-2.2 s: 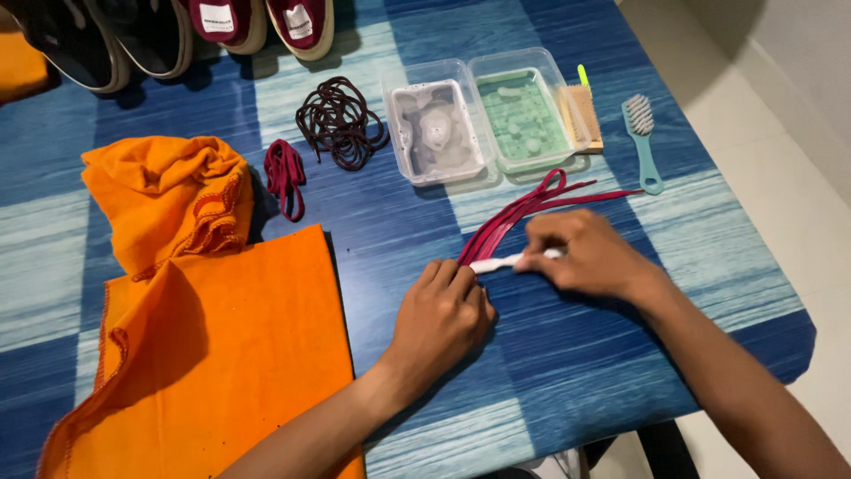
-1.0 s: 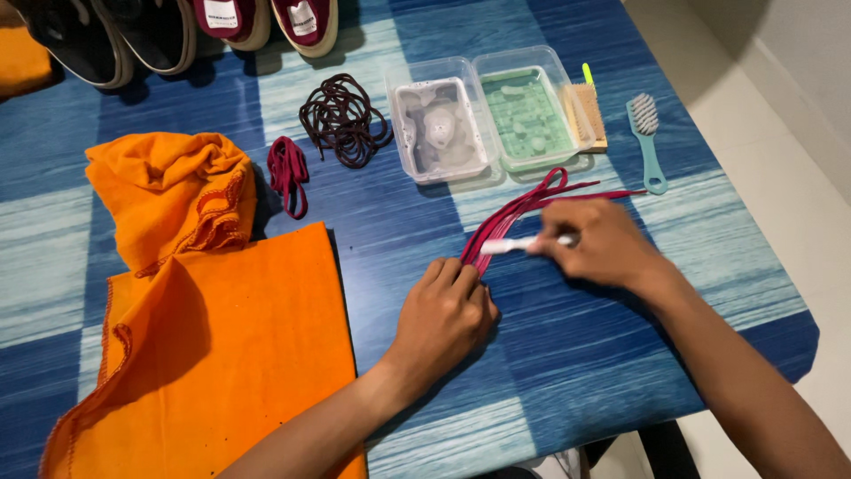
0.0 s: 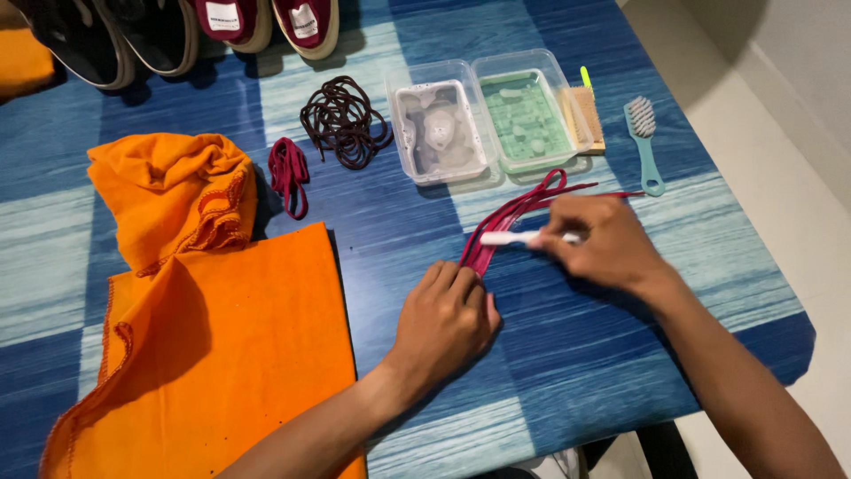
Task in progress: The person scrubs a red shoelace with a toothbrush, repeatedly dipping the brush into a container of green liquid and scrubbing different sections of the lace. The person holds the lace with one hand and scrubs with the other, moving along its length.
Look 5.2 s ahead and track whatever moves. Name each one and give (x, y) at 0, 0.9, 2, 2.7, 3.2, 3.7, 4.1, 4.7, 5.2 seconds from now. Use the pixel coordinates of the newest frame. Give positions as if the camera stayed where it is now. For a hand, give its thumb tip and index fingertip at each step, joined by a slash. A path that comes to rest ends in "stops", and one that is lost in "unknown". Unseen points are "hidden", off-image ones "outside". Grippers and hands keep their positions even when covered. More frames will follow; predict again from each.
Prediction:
white toothbrush: (529, 237) (507, 261) (551, 190) (561, 136) (574, 154) (516, 255) (514, 258) (517, 258) (530, 235)
right hand: (532, 245)/(549, 240) (505, 266)/(538, 266) (553, 197)/(568, 200) (582, 145)/(574, 140) (585, 170)/(582, 161) (519, 263)/(530, 252) (512, 262)/(528, 256) (517, 264)/(536, 257) (531, 242)/(552, 237)

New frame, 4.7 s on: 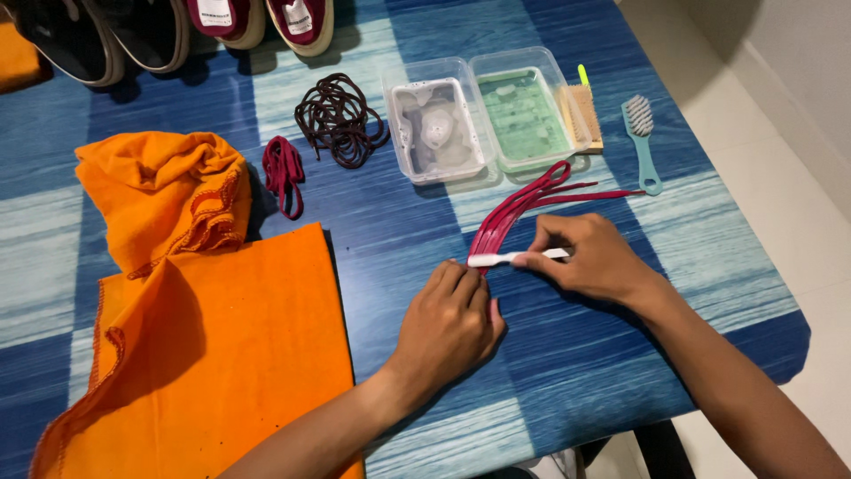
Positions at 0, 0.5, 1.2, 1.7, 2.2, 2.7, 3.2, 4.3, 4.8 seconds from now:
white toothbrush: (516, 257) (529, 233) (519, 236) (526, 232) (525, 236) (535, 225) (519, 249) (540, 216) (573, 176)
left hand: (496, 302)/(486, 281) (494, 301)/(486, 279) (501, 302)/(487, 278) (494, 295)/(485, 281) (509, 308)/(485, 296) (513, 316)/(486, 302) (512, 317)/(485, 306) (509, 313)/(485, 307) (512, 309)/(487, 318)
right hand: (516, 263)/(535, 255) (530, 240)/(551, 235) (518, 241)/(537, 236) (527, 237)/(546, 233) (527, 242)/(547, 237) (537, 228)/(561, 226) (520, 256)/(539, 246) (539, 221)/(569, 223) (572, 179)/(590, 187)

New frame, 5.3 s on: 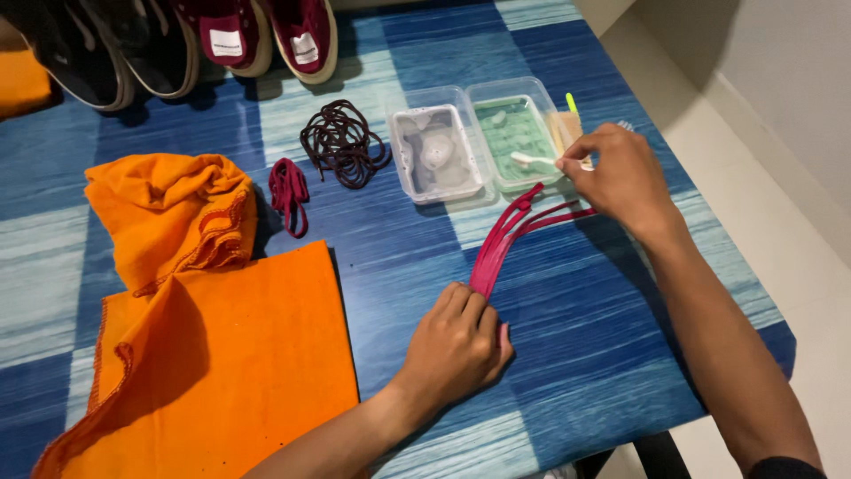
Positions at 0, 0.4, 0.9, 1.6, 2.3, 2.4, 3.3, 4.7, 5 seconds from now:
white toothbrush: (552, 162) (566, 177) (521, 265) (522, 258) (538, 230) (527, 250) (524, 253) (538, 229) (535, 230)
left hand: (510, 324)/(487, 329) (517, 327)/(492, 331) (509, 318)/(492, 294) stops
right hand: (560, 162)/(568, 160) (571, 178)/(577, 178) (519, 269)/(531, 261) (521, 259)/(536, 253) (540, 230)/(561, 231) (526, 253)/(545, 249) (520, 258)/(540, 252) (538, 234)/(561, 232) (536, 234)/(557, 234)

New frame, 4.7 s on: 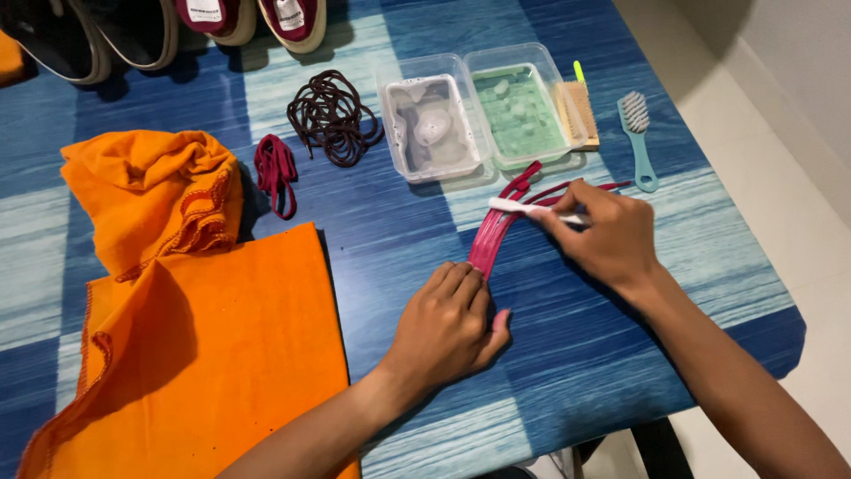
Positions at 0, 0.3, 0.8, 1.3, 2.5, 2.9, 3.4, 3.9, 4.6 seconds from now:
white toothbrush: (537, 210) (534, 211) (533, 206) (529, 217) (516, 253) (510, 249) (535, 212) (542, 210) (524, 237)
red shoelace: (491, 233) (491, 236) (488, 234) (488, 237) (490, 234) (490, 234) (487, 238) (489, 237) (489, 250)
left hand: (509, 312)/(486, 285) (509, 313)/(487, 285) (507, 311)/(486, 283) (507, 313)/(486, 285) (507, 311)/(486, 282) (506, 312)/(485, 283) (507, 312)/(485, 283) (506, 312)/(486, 287) (517, 319)/(492, 268)
right hand: (537, 216)/(562, 213) (536, 215)/(558, 216) (534, 209)/(559, 210) (531, 222)/(551, 218) (510, 258)/(528, 249) (509, 254)/(526, 248) (536, 217)/(558, 214) (540, 211)/(564, 211) (522, 242)/(527, 231)

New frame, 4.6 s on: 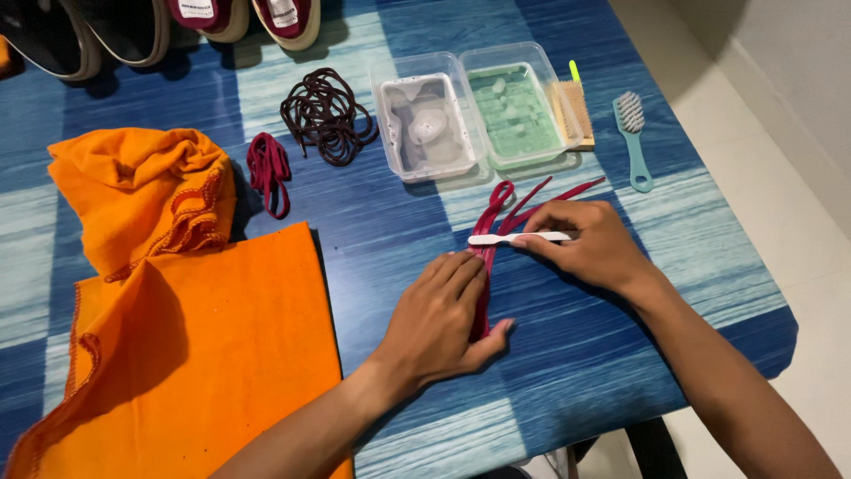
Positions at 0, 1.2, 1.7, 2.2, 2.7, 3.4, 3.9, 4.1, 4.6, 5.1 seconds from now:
white toothbrush: (519, 238) (517, 218) (569, 142) (552, 140) (562, 155) (515, 236) (517, 218) (516, 226) stops
left hand: (511, 320)/(486, 269) (509, 332)/(483, 275) (506, 329)/(484, 272) (511, 331)/(489, 275) (511, 330)/(490, 275) (515, 329)/(484, 290) (510, 327)/(484, 286) (510, 328)/(484, 289) (507, 329)/(480, 291) (507, 333)/(479, 300)
right hand: (517, 243)/(522, 232) (518, 223)/(528, 217) (571, 147)/(581, 145) (561, 138)/(561, 136) (568, 157)/(571, 159) (509, 246)/(536, 238) (514, 221)/(534, 217) (512, 232)/(529, 228) stops

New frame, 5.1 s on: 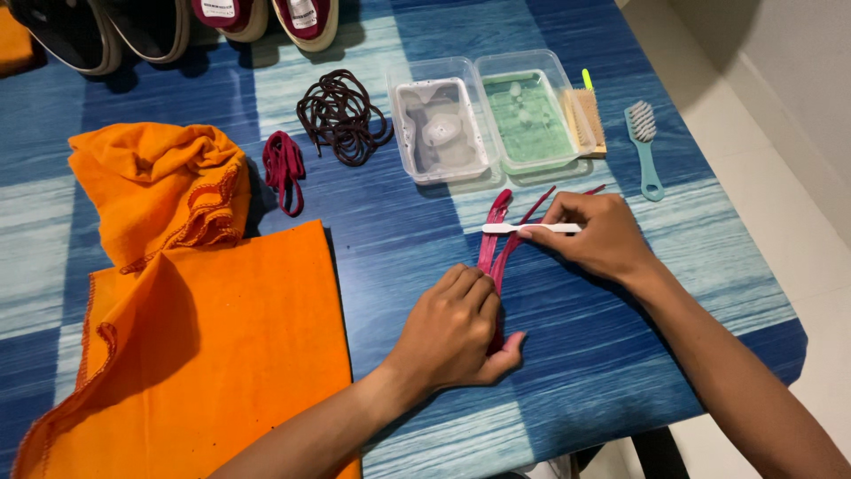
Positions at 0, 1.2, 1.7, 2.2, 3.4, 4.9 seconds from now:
white toothbrush: (529, 229) (527, 236) (531, 232) (537, 228) (528, 233) (548, 210)
left hand: (519, 336)/(492, 303) (527, 335)/(493, 295) (528, 329)/(498, 271) (528, 332)/(494, 285) stops
right hand: (525, 234)/(541, 231) (524, 243)/(545, 238) (526, 237)/(549, 236) (529, 231)/(546, 225) (522, 240)/(540, 234) (543, 214)/(562, 211)

